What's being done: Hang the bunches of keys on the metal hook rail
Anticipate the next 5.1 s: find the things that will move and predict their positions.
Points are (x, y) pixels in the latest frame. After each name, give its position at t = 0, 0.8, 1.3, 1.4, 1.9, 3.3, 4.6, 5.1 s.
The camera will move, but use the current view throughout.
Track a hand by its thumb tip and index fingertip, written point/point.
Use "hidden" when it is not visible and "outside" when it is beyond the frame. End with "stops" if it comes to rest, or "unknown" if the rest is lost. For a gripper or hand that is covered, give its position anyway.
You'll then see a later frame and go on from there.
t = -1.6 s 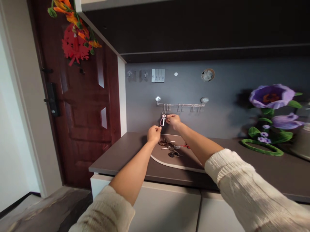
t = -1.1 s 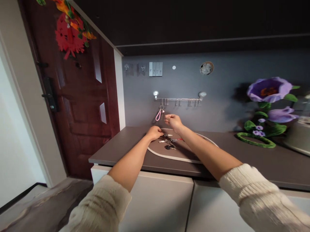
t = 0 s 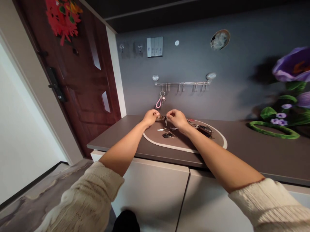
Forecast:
keys with brown strap: (161, 118) (160, 115) (163, 119) (170, 115) (169, 118) (165, 117) (166, 98) (165, 98)
left hand: (159, 114)/(160, 116) (161, 108)/(162, 109) (158, 109)/(159, 110) (159, 108)/(159, 111) (166, 113)/(168, 112) (168, 111)/(167, 112) (156, 106)/(159, 110) (156, 106)/(158, 110)
right hand: (168, 115)/(167, 116) (164, 114)/(165, 115) (169, 111)/(169, 113) (170, 111)/(169, 113) (169, 111)/(169, 113) (168, 108)/(168, 109) (169, 90)/(167, 92) (168, 92)/(167, 94)

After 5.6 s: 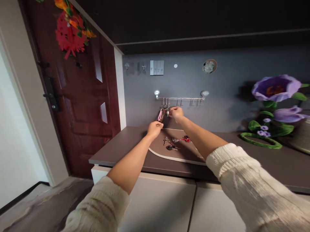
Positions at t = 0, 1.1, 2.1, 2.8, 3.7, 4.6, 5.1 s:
bunch of silver keys: (167, 140) (166, 140) (166, 131) (168, 133) (174, 117) (170, 112) (168, 110)
left hand: (163, 125)/(164, 126) (166, 138)/(166, 139) (167, 127)/(166, 126) (169, 128)/(167, 127) (166, 127)/(166, 130) stops
right hand: (170, 110)/(169, 110) (172, 133)/(170, 133) (169, 129)/(168, 129) (170, 127)/(170, 129) (176, 111)/(177, 114) unknown

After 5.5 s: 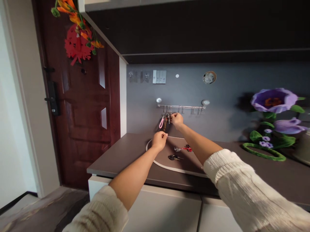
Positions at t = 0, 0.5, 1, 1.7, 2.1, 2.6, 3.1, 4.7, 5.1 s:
small bunch of silver keys: (177, 150) (177, 150) (177, 150) (177, 150) (176, 149) (175, 142) (177, 143) (173, 117) (172, 118)
left hand: (166, 134)/(167, 137) (166, 134)/(167, 136) (170, 140)/(172, 140) (173, 147)/(177, 148) (172, 145)/(173, 146) (173, 139)/(172, 138) (176, 140)/(174, 139) (170, 138)/(170, 141) (169, 138)/(170, 141)
right hand: (171, 115)/(170, 116) (175, 118)/(174, 117) (179, 134)/(179, 132) (181, 148)/(178, 145) (179, 147)/(177, 145) (176, 142)/(175, 142) (177, 139)/(177, 141) (174, 112)/(173, 112) unknown

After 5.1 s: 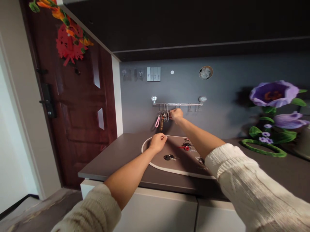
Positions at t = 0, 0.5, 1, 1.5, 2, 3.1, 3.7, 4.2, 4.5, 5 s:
bunch of black-headed keys: (169, 157) (169, 157) (169, 157) (169, 157) (171, 154) (173, 150) (179, 123) (176, 114) (176, 114) (176, 116)
left hand: (166, 137)/(166, 140) (166, 137)/(166, 139) (169, 147)/(168, 147) (170, 157)/(168, 155) (168, 150)/(167, 148) (173, 145)/(171, 144) (172, 131)/(172, 134) (175, 137)/(176, 141) stops

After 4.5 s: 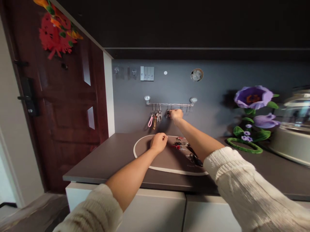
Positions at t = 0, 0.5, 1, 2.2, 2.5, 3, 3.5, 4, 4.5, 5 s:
bunch of black-headed keys: (178, 143) (178, 143) (178, 143) (178, 143) (178, 143) (179, 143) (176, 141) (177, 139) (180, 139) (182, 135)
left hand: (167, 136)/(168, 140) (167, 136)/(167, 140) (166, 136)/(166, 139) (176, 144)/(179, 142) (176, 145)/(180, 146) (176, 143)/(177, 145) (175, 137)/(178, 138) (177, 135)/(176, 134) (180, 135)/(179, 136) (175, 133)/(176, 135)
right hand: (169, 111)/(169, 111) (170, 114)/(170, 115) (175, 116)/(175, 118) (186, 139)/(184, 139) (186, 139)/(183, 139) (185, 140)/(183, 140) (183, 140)/(182, 140) (181, 137)/(180, 138) (182, 136)/(182, 137) (184, 131)/(185, 133)

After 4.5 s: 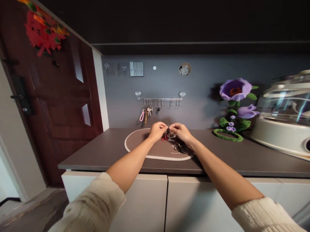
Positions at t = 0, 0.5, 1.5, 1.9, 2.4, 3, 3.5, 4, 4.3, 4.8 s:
bunch of black-headed keys: (168, 130) (170, 126) (163, 107) (164, 109) stops
left hand: (167, 127)/(167, 127) (163, 125)/(165, 127) (162, 127)/(163, 129) (162, 127)/(163, 129) (162, 127)/(163, 129) (163, 129)/(165, 129) (163, 135)/(167, 135) (163, 136)/(165, 136) (163, 133)/(165, 134) (165, 130)/(166, 129)
right hand: (169, 128)/(170, 129) (171, 123)/(173, 124) (165, 105)/(164, 105) (165, 107)/(164, 108) (164, 108)/(164, 109) (168, 111)/(167, 111) (170, 126)/(171, 127) (169, 134)/(169, 134) (168, 134)/(169, 134) (166, 132)/(167, 132)

